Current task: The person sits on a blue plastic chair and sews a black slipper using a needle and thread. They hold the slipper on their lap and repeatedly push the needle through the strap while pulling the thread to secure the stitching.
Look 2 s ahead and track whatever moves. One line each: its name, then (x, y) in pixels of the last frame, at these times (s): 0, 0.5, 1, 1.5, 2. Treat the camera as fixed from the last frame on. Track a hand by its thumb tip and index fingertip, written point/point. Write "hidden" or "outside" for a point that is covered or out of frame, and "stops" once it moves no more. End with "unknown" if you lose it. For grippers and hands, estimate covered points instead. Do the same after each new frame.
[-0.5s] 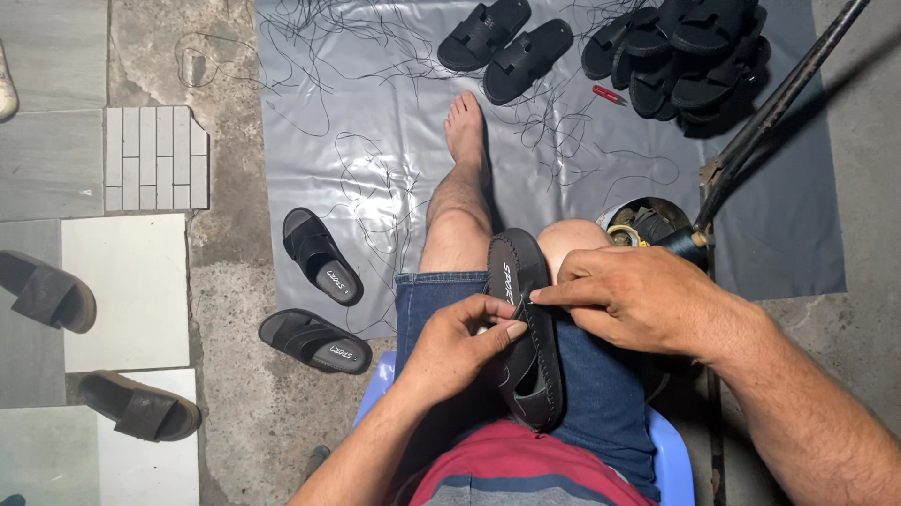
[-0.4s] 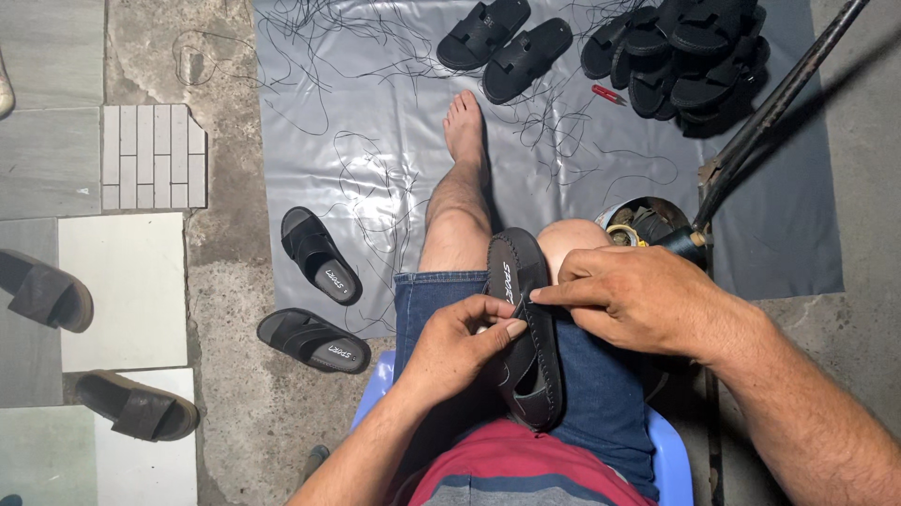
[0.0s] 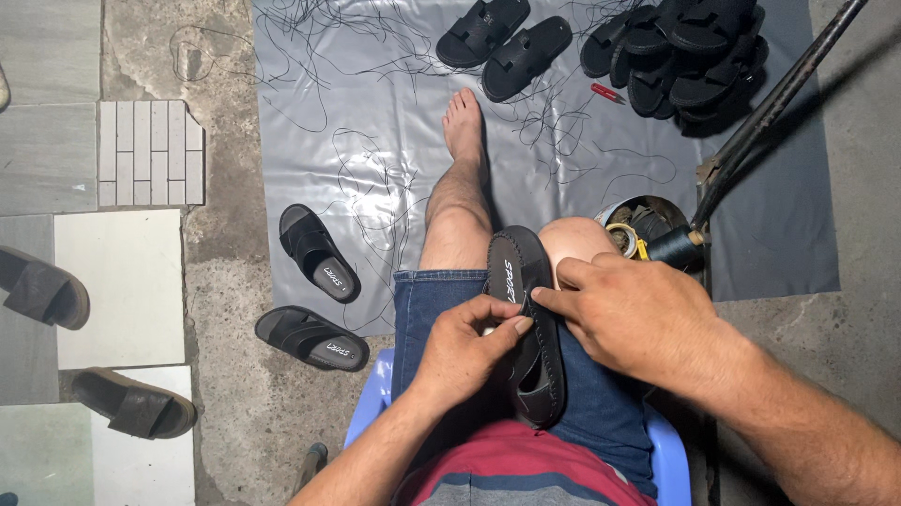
sewing needle: (527, 298) (530, 300) (533, 296) (533, 296) (578, 279)
left hand: (526, 325)/(520, 314) (531, 322)/(529, 318) (461, 334)/(466, 332) (505, 314)/(513, 280) (546, 322)/(552, 280)
right hand: (570, 316)/(548, 309) (560, 311)/(538, 296) (559, 315)/(536, 295) (557, 313)/(540, 296) (645, 305)/(593, 281)

